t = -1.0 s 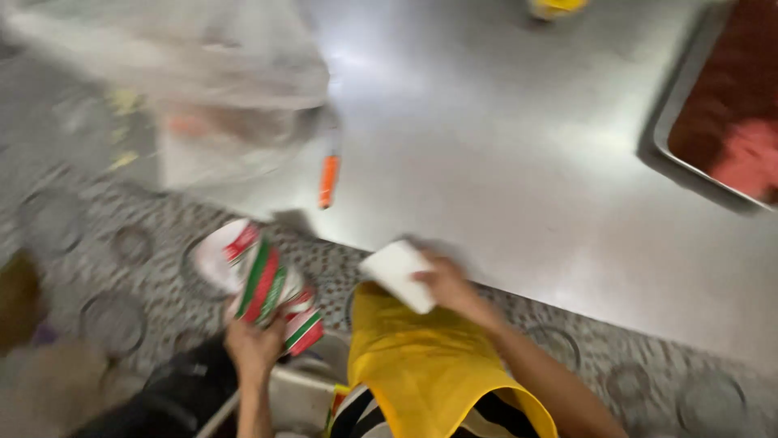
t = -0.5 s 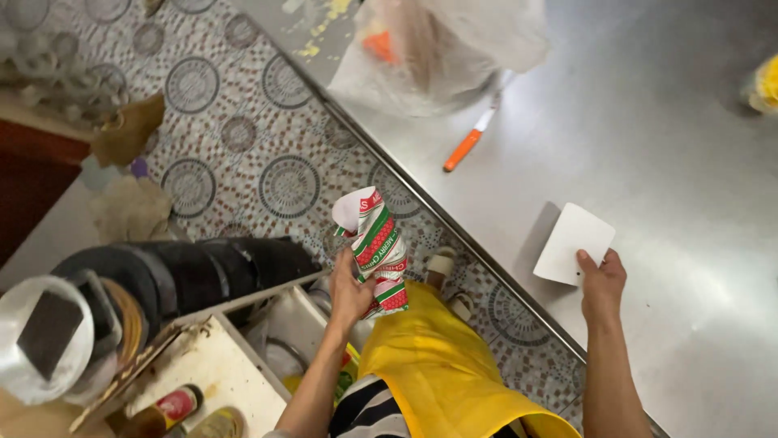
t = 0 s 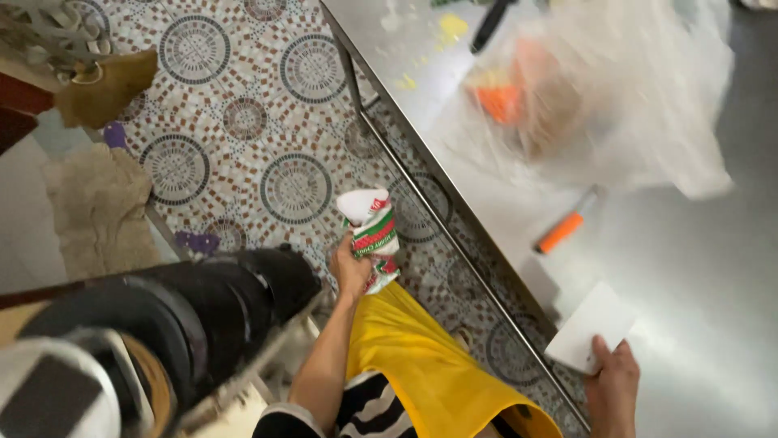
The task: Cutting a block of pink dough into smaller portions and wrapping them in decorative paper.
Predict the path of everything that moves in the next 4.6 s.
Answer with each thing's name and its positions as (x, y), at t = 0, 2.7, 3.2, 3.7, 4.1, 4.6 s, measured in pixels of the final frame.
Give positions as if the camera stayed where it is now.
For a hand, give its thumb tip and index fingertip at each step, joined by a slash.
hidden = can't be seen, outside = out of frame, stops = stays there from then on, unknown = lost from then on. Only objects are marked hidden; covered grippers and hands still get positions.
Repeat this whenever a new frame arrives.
white plastic dough scraper: (591, 328) hidden hidden (231, 254) (345, 327) (379, 329)
left hand: (364, 257)/(361, 233) (554, 150)/(563, 143) (545, 122)/(549, 119) (442, 83)/(445, 88) (434, 198)/(479, 201) (456, 170)/(476, 176)

